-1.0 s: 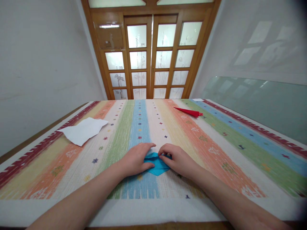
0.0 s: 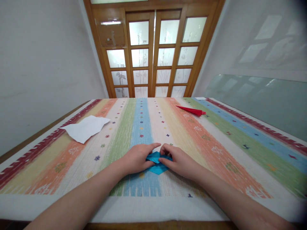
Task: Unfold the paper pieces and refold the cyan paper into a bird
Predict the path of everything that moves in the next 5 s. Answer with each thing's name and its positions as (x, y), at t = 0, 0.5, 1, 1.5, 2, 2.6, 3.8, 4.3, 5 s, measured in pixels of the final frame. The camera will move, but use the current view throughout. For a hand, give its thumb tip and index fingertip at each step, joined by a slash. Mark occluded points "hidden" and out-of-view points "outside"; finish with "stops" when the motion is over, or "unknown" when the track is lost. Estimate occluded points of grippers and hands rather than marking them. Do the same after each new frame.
cyan origami paper: (158, 163) (158, 163) (160, 156) (160, 162) (158, 164) (156, 164) (160, 167) (159, 165) (160, 164)
left hand: (153, 164)/(160, 145) (155, 165)/(161, 145) (152, 159)/(158, 149) (151, 160)/(154, 162) (155, 168)/(152, 168) (151, 159)/(151, 156) (158, 179)/(157, 173) (155, 164)/(158, 162) (155, 169)/(159, 170)
right hand: (161, 159)/(162, 157) (164, 162)/(158, 158) (167, 158)/(164, 158) (167, 163)/(162, 166) (163, 174)/(160, 172) (164, 165)/(157, 163) (163, 170)/(160, 169) (162, 165)/(158, 166) (163, 164)/(158, 166)

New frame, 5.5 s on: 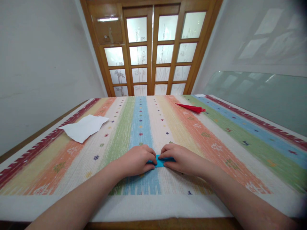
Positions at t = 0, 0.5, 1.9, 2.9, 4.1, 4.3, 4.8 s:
left hand: (154, 167)/(158, 168) (153, 167)/(159, 166) (150, 167)/(159, 167) (153, 162)/(156, 166) (155, 153)/(155, 152) stops
right hand: (164, 164)/(159, 166) (165, 165)/(160, 163) (171, 153)/(168, 154) (159, 166)/(157, 162) (161, 154)/(158, 153) stops

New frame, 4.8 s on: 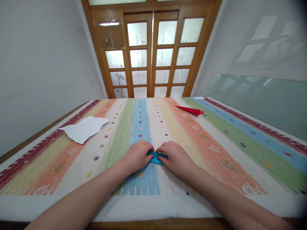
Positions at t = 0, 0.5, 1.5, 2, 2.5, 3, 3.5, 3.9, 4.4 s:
cyan origami paper: (156, 158) (155, 159) (157, 146) (156, 151) (157, 154) (157, 153) (156, 155) (156, 152) (158, 152)
left hand: (153, 156)/(153, 154) (154, 157)/(154, 155) (159, 150)/(152, 152) (157, 149)/(152, 152) (156, 149)/(153, 155) (158, 147)/(154, 141) (157, 147)/(151, 151) (155, 145)/(150, 143) (157, 148)/(157, 146)
right hand: (160, 157)/(157, 156) (158, 158)/(158, 160) (154, 152)/(152, 149) (155, 153)/(151, 150) (157, 150)/(153, 153) (158, 147)/(156, 155) (156, 149)/(156, 157) (159, 147)/(158, 155) (159, 146)/(160, 143)

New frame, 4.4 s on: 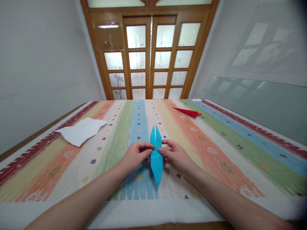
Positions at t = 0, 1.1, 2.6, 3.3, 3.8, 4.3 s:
cyan origami paper: (156, 155) (154, 154) (154, 154) (152, 156) (153, 159) (155, 161)
left hand: (155, 151)/(156, 149) (153, 149)/(154, 145) (152, 148)/(151, 145) (151, 146)/(151, 150) stops
right hand: (158, 148)/(159, 145) (159, 153)/(156, 146) (157, 149)/(155, 146) (154, 152)/(158, 160) (157, 151)/(158, 161) (157, 152)/(159, 164)

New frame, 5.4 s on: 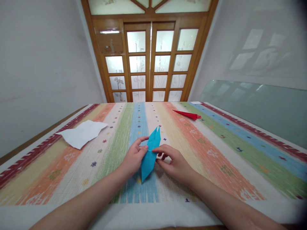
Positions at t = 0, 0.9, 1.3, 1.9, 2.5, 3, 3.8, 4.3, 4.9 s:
cyan origami paper: (151, 153) (159, 146) (158, 145) (156, 146) (157, 147) (155, 148) (155, 147) (162, 151) (157, 148)
left hand: (151, 144)/(150, 138) (155, 155)/(155, 146) (155, 153)/(156, 153) (155, 157)/(154, 160) (154, 154)/(154, 149) (154, 154)/(148, 158) (154, 152)/(150, 158) (156, 158)/(155, 157) (152, 153)/(155, 153)
right hand: (158, 159)/(153, 153) (159, 150)/(160, 152) (159, 153)/(160, 155) (159, 155)/(155, 142) (155, 156)/(156, 155) (153, 158)/(154, 157) (157, 153)/(155, 151) (157, 156)/(160, 154) (156, 157)/(154, 154)

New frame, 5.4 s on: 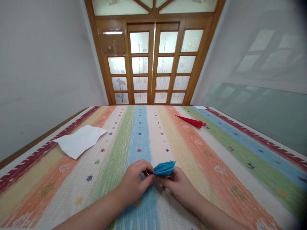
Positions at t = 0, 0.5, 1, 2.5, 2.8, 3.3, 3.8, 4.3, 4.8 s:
cyan origami paper: (164, 169) (157, 164) (157, 161) (156, 171) (157, 172) (156, 172) (153, 166) (157, 170) (157, 172)
left hand: (153, 176)/(154, 176) (154, 171)/(148, 164) (153, 169)/(154, 159) (154, 168)/(146, 165) (154, 169)/(148, 167) (153, 170)/(148, 172) (151, 163)/(152, 171) (156, 169)/(159, 172) (153, 170)/(153, 154)
right hand: (156, 178)/(156, 176) (156, 178)/(159, 176) (157, 174)/(163, 173) (157, 171)/(157, 166) (158, 172)/(158, 173) (157, 176)/(160, 178) (158, 175)/(153, 171) (159, 173)/(166, 177) (159, 172)/(167, 172)

